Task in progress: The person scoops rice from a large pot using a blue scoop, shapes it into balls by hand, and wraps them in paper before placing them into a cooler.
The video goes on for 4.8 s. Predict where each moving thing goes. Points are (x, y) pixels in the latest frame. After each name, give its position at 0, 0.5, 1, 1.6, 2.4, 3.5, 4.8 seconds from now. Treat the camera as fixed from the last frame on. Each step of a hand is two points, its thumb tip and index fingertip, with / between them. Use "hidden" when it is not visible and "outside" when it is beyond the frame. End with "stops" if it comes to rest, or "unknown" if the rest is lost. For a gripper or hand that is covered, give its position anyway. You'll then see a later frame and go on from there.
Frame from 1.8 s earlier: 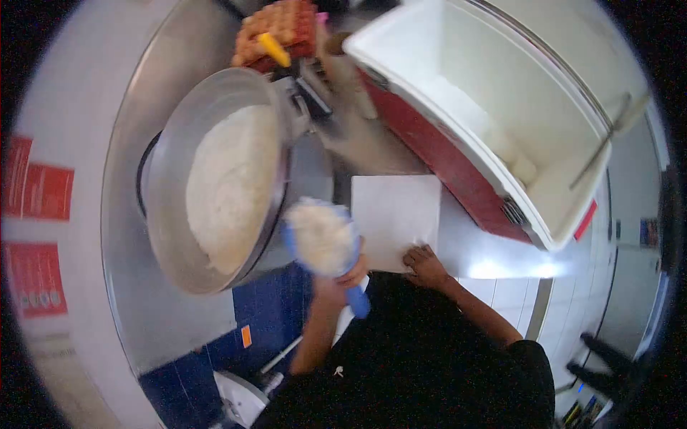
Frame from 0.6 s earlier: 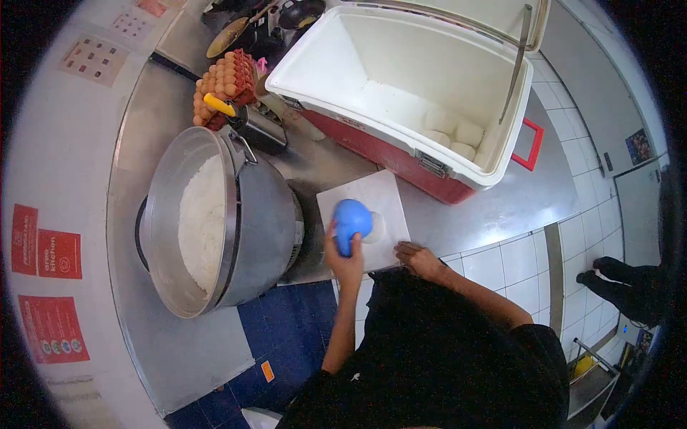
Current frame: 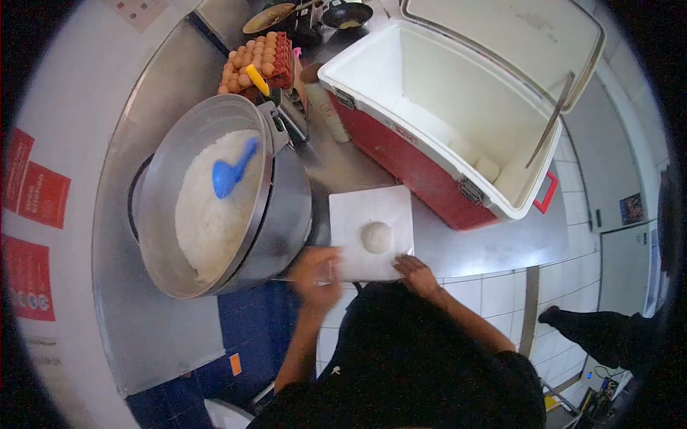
white wrapping paper: (371, 233) (373, 230) (368, 223) (377, 223) (371, 223) (373, 234) (469, 211)
left hand: (335, 270)/(331, 253) (358, 246)/(354, 241) (358, 240)/(353, 244) (364, 237)/(361, 228) (353, 220)/(355, 209) (355, 229)/(356, 226) (447, 245)/(443, 202)
right hand: (403, 279)/(395, 264) (404, 244)/(403, 239) (381, 231)/(381, 223) (391, 226)/(403, 222) (385, 242)/(381, 240) (385, 240)/(391, 230) (475, 195)/(481, 149)

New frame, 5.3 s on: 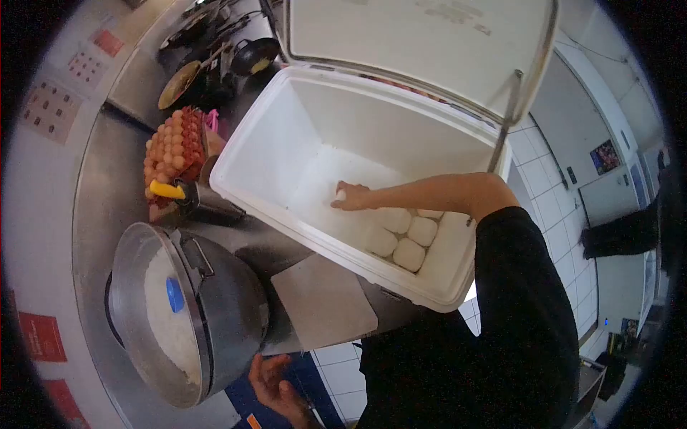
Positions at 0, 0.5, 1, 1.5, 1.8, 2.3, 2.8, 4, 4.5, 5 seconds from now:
blue plastic rice scoop: (174, 295) (174, 295) (171, 287) (181, 297) (181, 276) (205, 281) (205, 330) (326, 332) (331, 300) (303, 306)
ball of white rice: hidden hidden hidden hidden hidden hidden (198, 327) (322, 323) (328, 324) (336, 326)
left hand: (281, 380)/(257, 352) (188, 381)/(176, 366) (189, 280)/(179, 266) (167, 312)/(156, 294) (163, 281)/(163, 272) (184, 268)/(187, 267) (183, 325)/(192, 330) (310, 332)/(322, 328) (338, 307)/(319, 296) (309, 336)/(289, 326)
right hand: (331, 209)/(339, 193) (354, 229)/(342, 225) (403, 184)/(395, 178) (401, 188)/(399, 176) (264, 178)/(266, 166) (264, 247)/(240, 222) (262, 247)/(240, 229) (357, 342)/(358, 334) (353, 343)/(354, 334) (367, 327)/(359, 316)

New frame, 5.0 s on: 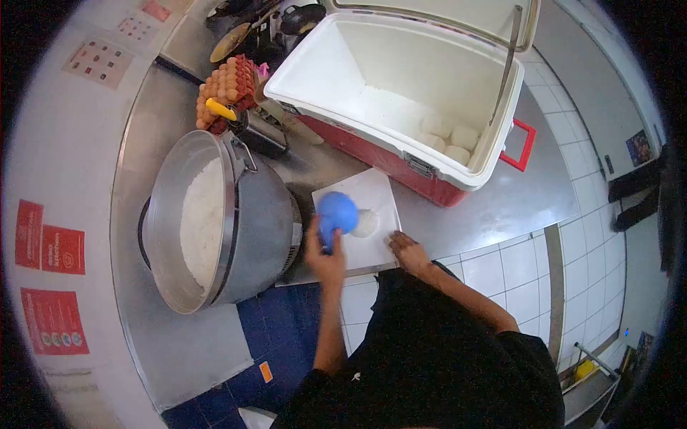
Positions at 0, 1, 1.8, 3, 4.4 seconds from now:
blue plastic rice scoop: (335, 219) (218, 243) stops
white wrapping paper: (357, 220) (373, 226) (375, 226) (369, 231) (372, 233)
left hand: (336, 231)/(318, 218) (353, 233)/(348, 232) (354, 233)/(351, 228) (348, 248)/(355, 239) (363, 247)/(357, 230)
right hand: (397, 255)/(389, 241) (387, 223)/(393, 223) (380, 232)/(385, 235) (388, 256)/(386, 246) (373, 242)/(384, 233)

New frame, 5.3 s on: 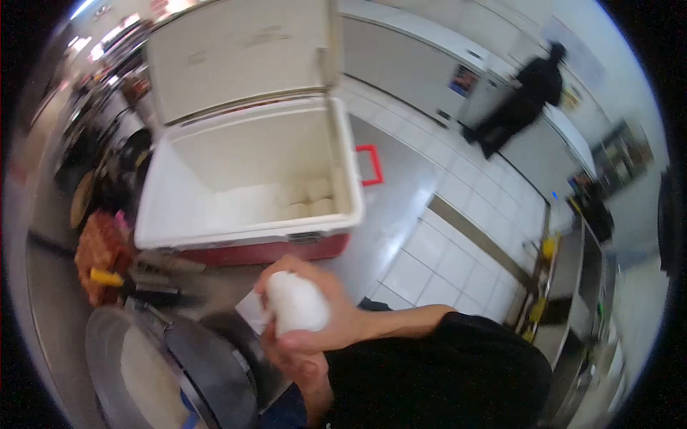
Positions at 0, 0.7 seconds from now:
white wrapping paper: (296, 304) (216, 199)
left hand: (296, 360)/(271, 316) (279, 376)/(275, 372)
right hand: (279, 341)/(264, 274) (215, 210)/(217, 193)

